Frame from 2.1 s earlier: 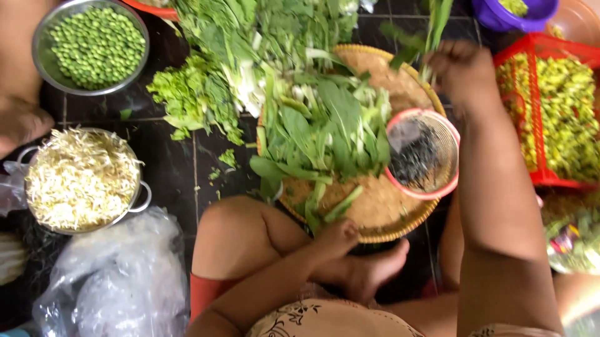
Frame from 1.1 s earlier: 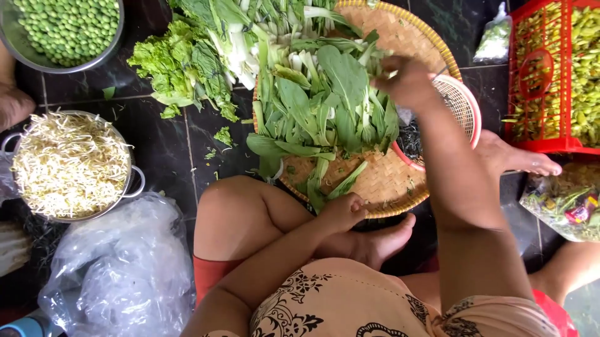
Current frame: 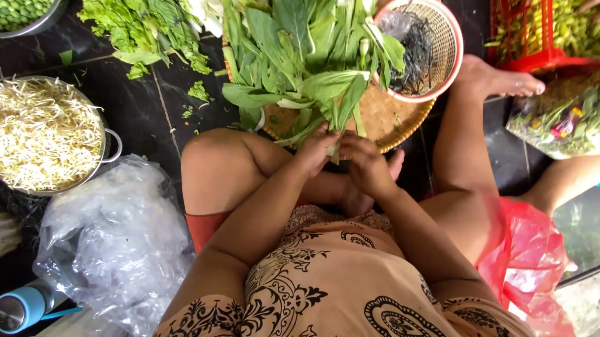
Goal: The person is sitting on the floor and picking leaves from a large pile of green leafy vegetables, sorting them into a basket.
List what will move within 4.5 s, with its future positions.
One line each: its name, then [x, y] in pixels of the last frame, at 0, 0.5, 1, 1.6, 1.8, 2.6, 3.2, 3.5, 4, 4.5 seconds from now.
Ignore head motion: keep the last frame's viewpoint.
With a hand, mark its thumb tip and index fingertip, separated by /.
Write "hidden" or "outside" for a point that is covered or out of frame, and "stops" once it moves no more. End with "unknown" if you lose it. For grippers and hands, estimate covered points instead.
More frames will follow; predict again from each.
small bunch of bok choy: [339, 105] [334, 119] [316, 117] [307, 112] [305, 107] [308, 113] [312, 112] [321, 118] [326, 119] [328, 117]
single green leaf stalk: [358, 120] [358, 120] [356, 110] [336, 118] hidden hidden hidden hidden hidden hidden
left hand: [337, 130]/[337, 123] [339, 136]/[341, 136] [326, 135]/[327, 135] [320, 132]/[322, 133] [321, 132]/[320, 131] [317, 130]/[322, 133] [324, 131]/[327, 134] [329, 136]/[324, 138] [334, 139]/[330, 147] [336, 136]/[333, 146]
right hand: [352, 153]/[338, 152] [340, 149]/[338, 145] [351, 137]/[364, 137] [340, 125]/[341, 119] [332, 117]/[342, 111] [343, 123]/[337, 122] [349, 138]/[353, 129] [333, 148]/[328, 144] [409, 62]/[410, 61] [424, 36]/[426, 40]

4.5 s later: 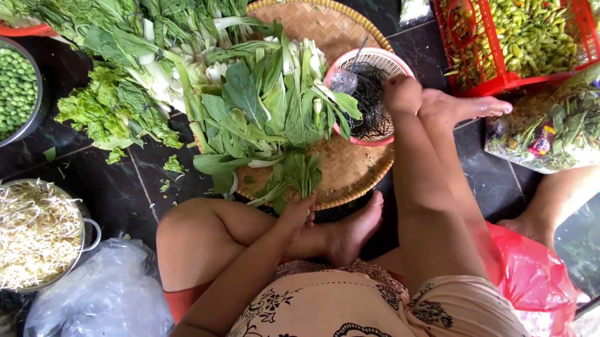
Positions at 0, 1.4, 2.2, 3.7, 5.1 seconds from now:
small bunch of bok choy: [303, 175] [312, 182] [298, 178] [299, 181] [299, 189]
left hand: [313, 193]/[312, 202] [316, 213]/[311, 209] [308, 209]/[296, 200] [306, 198]/[307, 191] [310, 205]/[310, 204]
right hand: [386, 83]/[390, 85] [313, 203]/[308, 196] [305, 209]/[299, 196] [310, 194]/[313, 182] [310, 204]/[308, 192]

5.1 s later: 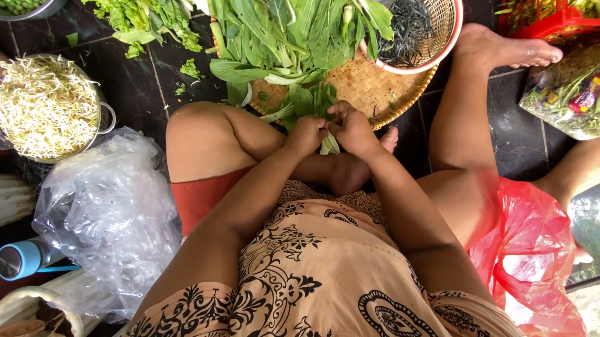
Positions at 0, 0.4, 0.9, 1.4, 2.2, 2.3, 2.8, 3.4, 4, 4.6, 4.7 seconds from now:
small bunch of bok choy: [321, 110] [324, 114] [322, 111] [321, 110] [321, 106] [324, 108] [326, 108] [329, 111] [331, 114] [335, 107] [334, 105]
right hand: [330, 126]/[330, 113] [334, 133]/[331, 119] [328, 137]/[329, 134] [330, 135]/[331, 125] [324, 132]/[328, 128] [328, 130]/[327, 128] [334, 130]/[338, 127] [339, 127]/[339, 114] [343, 121]/[343, 116] [332, 125]/[332, 118] [334, 125]/[331, 116]

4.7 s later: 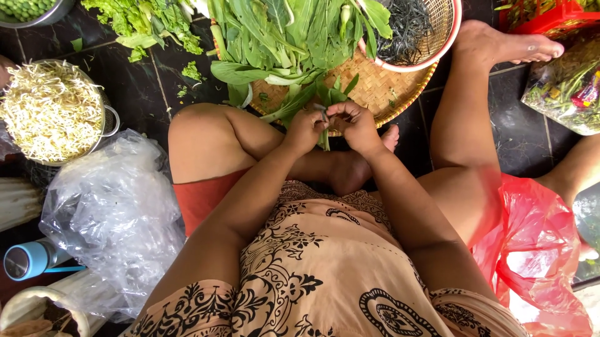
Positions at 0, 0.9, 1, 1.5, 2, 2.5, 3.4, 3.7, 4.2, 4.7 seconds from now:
small bunch of bok choy: [330, 101] [338, 111] [338, 111] [334, 109] [330, 111] [329, 117] [331, 113] [333, 108] outside outside
left hand: [328, 125]/[328, 124] [323, 120]/[322, 124] [324, 121]/[323, 125] [324, 127]/[323, 119] [322, 124]/[321, 120] [325, 125]/[325, 122] [321, 119]/[321, 119] [323, 121]/[325, 115] [329, 103]/[331, 97] [346, 128]/[348, 126]
right hand: [330, 122]/[327, 112] [327, 132]/[327, 130] [329, 133]/[329, 131] [327, 132]/[328, 126] [324, 129]/[330, 126] [331, 123]/[333, 125] [338, 115]/[343, 116] [331, 125]/[342, 111] [372, 44]/outside unknown

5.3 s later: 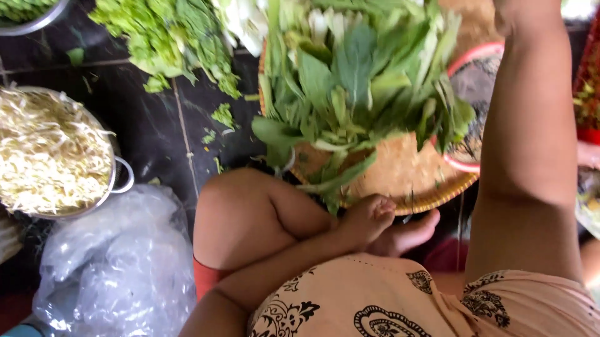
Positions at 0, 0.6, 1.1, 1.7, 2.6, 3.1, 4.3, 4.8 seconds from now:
small bunch of leafy greens: hidden hidden hidden [343, 161] [333, 166] [376, 191] [374, 172] [382, 178]
left hand: [395, 217]/[390, 213] [399, 259]/[407, 238] [385, 247]/[378, 241] [383, 251]/[377, 241] [386, 262]/[377, 248] [385, 277]/[405, 254] [376, 185]/[384, 187] [387, 201]/[382, 193]
right hand: [475, 11]/[467, 1] [329, 186]/[331, 177] [332, 147]/[338, 141] [340, 161]/[358, 160] [336, 135]/[364, 136] [386, 172]/[392, 169] [371, 212]/[383, 199] [391, 206]/[389, 212]

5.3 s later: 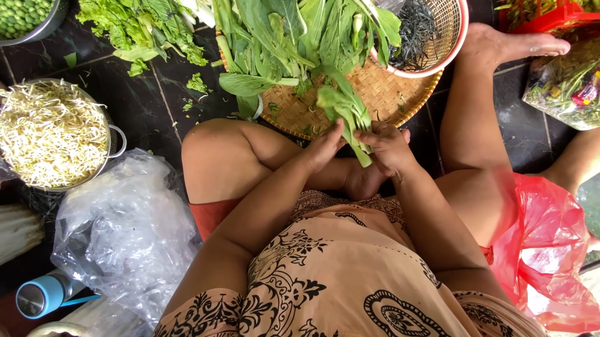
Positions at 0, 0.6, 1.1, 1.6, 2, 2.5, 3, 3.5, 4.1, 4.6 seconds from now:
small bunch of leafy greens: [347, 112] [327, 112] [343, 100] [211, 93] [247, 93] [318, 102] [311, 104] [319, 107] [314, 99] [312, 102]
left hand: [343, 117]/[347, 118] [336, 123]/[348, 119] [333, 109]/[334, 116] [250, 83]/[257, 77] [271, 91]/[275, 94] [329, 110]/[323, 110] [327, 115]/[331, 118] [331, 112]/[338, 118] [325, 117]/[329, 114] [327, 111]/[330, 106]
right hand: [383, 123]/[361, 129] [344, 144]/[348, 139] [344, 132]/[350, 137] [306, 98]/[301, 97] [288, 104]/[286, 93] [343, 126]/[343, 119] [354, 57]/[353, 58] [346, 65]/[342, 53] [337, 134]/[346, 129] [346, 138]/[347, 130]

